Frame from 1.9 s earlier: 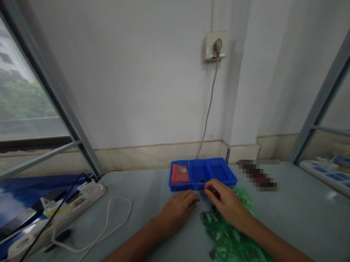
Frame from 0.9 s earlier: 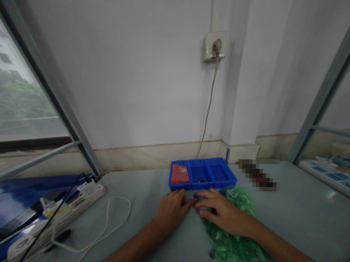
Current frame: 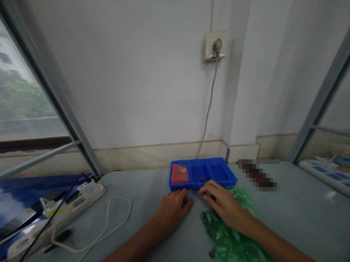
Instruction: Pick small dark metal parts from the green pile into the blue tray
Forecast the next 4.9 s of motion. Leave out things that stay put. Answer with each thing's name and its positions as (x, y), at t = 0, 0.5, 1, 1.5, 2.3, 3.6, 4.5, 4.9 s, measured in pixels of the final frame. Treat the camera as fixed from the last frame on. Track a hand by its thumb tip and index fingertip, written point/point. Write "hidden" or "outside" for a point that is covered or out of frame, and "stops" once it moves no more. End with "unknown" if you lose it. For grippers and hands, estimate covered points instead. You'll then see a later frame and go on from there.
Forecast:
small dark metal part: (200, 194) (203, 192) (206, 187) (209, 181) (207, 186) (206, 186) (207, 188) (210, 181)
right hand: (205, 195)/(200, 197) (204, 193)/(204, 195) (207, 188)/(206, 188) (211, 179)/(209, 184) (210, 188)/(206, 185) (206, 187)/(206, 185) (209, 189)/(207, 189) (210, 181)/(211, 186)

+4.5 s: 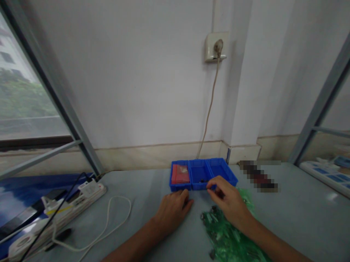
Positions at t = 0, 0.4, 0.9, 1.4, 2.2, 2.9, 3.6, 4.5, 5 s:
small dark metal part: (208, 188) (211, 182) (213, 180) (211, 182) (214, 178) (209, 183) (211, 180) (204, 183) hidden
right hand: (210, 190)/(208, 189) (210, 181)/(211, 186) (213, 176)/(213, 189) (211, 182)/(213, 183) (213, 178)/(213, 181) (210, 185)/(209, 181) (213, 178)/(211, 179) (211, 189)/(204, 185) (210, 190)/(203, 182)

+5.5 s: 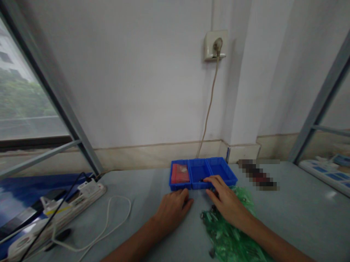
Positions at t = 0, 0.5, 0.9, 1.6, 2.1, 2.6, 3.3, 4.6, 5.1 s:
small green plastic bag: hidden hidden hidden hidden (204, 214) (196, 197) (195, 198) (197, 213) (196, 214)
small dark metal part: hidden hidden hidden hidden hidden hidden hidden (205, 199) (214, 183)
left hand: (191, 201)/(187, 202) (191, 201)/(188, 202) (190, 201)/(188, 201) (190, 201)/(188, 202) (199, 213)/(195, 210) (192, 202)/(192, 204) (189, 201)/(189, 203) (192, 202)/(191, 204) (193, 206)/(195, 205)
right hand: (209, 190)/(203, 181) (209, 188)/(205, 182) (201, 217)/(203, 206) (201, 211)/(205, 210) (204, 195)/(202, 199) (203, 201)/(197, 192) (204, 209)/(202, 203) (208, 198)/(206, 199) (214, 179)/(217, 188)

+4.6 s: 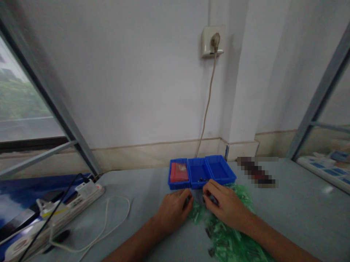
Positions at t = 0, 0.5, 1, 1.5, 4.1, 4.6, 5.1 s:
small dark metal part: (205, 197) (213, 181) (209, 180) (206, 178) hidden hidden hidden
left hand: (191, 200)/(191, 202) (193, 204)/(194, 203) (197, 214)/(199, 214) (208, 214)/(205, 199) (207, 208)/(211, 201) (208, 207)/(211, 201) (206, 205)/(207, 203)
right hand: (208, 196)/(205, 197) (213, 177)/(216, 186) (211, 180)/(212, 180) (208, 179)/(209, 178) unknown

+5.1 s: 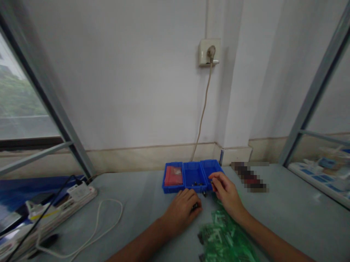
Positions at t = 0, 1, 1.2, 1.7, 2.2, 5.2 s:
left hand: (200, 210)/(201, 208) (200, 204)/(202, 205) (199, 204)/(202, 205) (201, 214)/(203, 208) (192, 214)/(200, 205) (193, 207)/(201, 206)

